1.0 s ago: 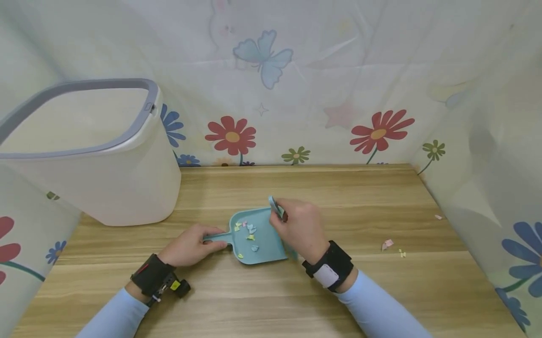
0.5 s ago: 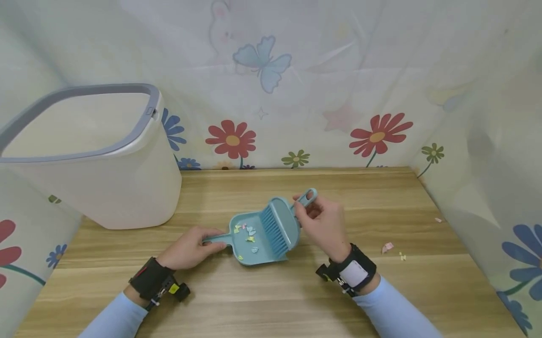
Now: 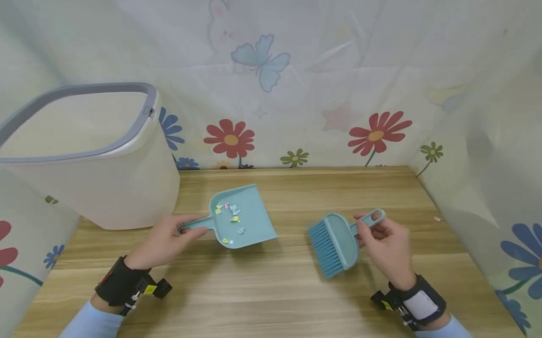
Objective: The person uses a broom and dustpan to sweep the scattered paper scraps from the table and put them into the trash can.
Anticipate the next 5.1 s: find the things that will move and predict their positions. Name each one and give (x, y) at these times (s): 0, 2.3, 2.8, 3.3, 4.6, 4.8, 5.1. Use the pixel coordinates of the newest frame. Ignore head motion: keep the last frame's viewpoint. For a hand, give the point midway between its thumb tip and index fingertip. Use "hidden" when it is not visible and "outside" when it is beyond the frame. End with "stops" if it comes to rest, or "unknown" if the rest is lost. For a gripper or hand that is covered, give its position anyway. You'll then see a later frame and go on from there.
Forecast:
light blue dustpan: (240, 218) (70, 118) (88, 119) (106, 120) (249, 229) stops
small blue hand broom: (339, 242) (362, 264) (368, 255) (410, 212) (422, 210) (416, 220) (394, 231)
left hand: (216, 222) (41, 137) unknown
right hand: (359, 219) (386, 239) (394, 236) (440, 208) (430, 215) (420, 224) (390, 233)

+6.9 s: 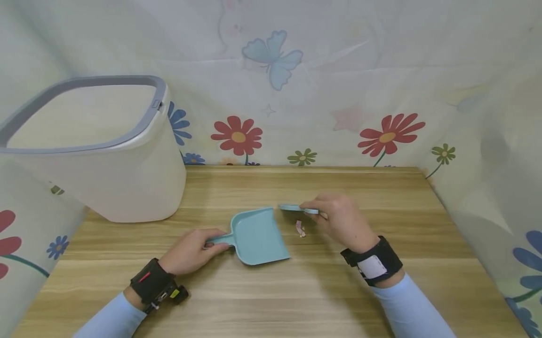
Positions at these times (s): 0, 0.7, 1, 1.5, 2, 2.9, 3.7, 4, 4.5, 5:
small blue hand broom: (296, 208) (310, 211) (328, 217) (323, 222) (310, 229) (297, 223) (295, 229) (285, 230) (289, 227) (322, 234)
pink paper scrap: (300, 227) (300, 227) (300, 227) (300, 227) (300, 229) (242, 244) (239, 243) (238, 243) (236, 239) (231, 231)
yellow paper scrap: hidden hidden hidden hidden hidden (256, 249) (251, 248) (251, 248) (248, 243) (244, 236)
left hand: (237, 241) (238, 244) (238, 244) (239, 245) (241, 243) (240, 242) (237, 243) (237, 243) (233, 237) (228, 230)
right hand: (308, 209) (318, 203) (335, 200) (327, 204) (306, 209) (307, 202) (299, 210) (294, 210) (301, 204) (340, 211)

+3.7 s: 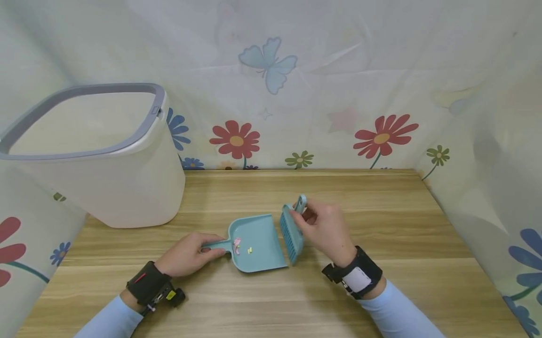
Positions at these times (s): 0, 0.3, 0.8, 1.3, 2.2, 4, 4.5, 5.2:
light blue dustpan: (255, 244) (254, 244) (252, 239) (248, 231) (216, 181) (85, 115) (101, 129) (128, 150)
small blue hand broom: (292, 230) (283, 231) (287, 228) (320, 235) (354, 258) stops
pink paper scrap: (237, 245) (237, 245) (234, 241) (230, 233) (193, 188) (91, 149) hidden hidden
yellow paper scrap: (250, 250) (249, 250) (247, 246) (242, 238) (213, 191) (118, 143) hidden hidden
left hand: (235, 245) (235, 245) (231, 239) (226, 232) (184, 198) (57, 133) unknown
right hand: (296, 211) (292, 211) (298, 205) (336, 212) (379, 238) stops

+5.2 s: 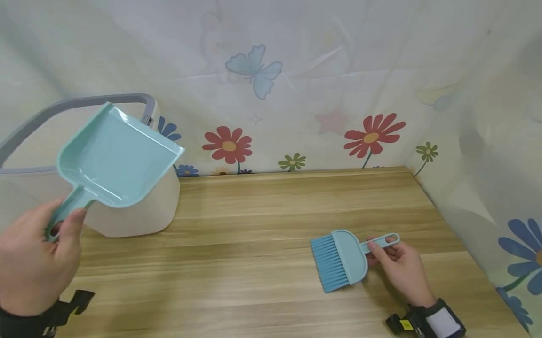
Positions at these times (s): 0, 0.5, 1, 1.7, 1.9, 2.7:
light blue dustpan: (117, 158) (228, 233) (251, 253) (253, 256) (258, 257) hidden
small blue hand broom: (346, 258) (345, 258) (341, 255) (261, 241) (258, 248) hidden
left hand: (87, 204) (203, 255) (231, 270) (251, 282) (256, 282) unknown
right hand: (370, 240) (370, 240) (363, 237) (262, 248) (250, 262) unknown

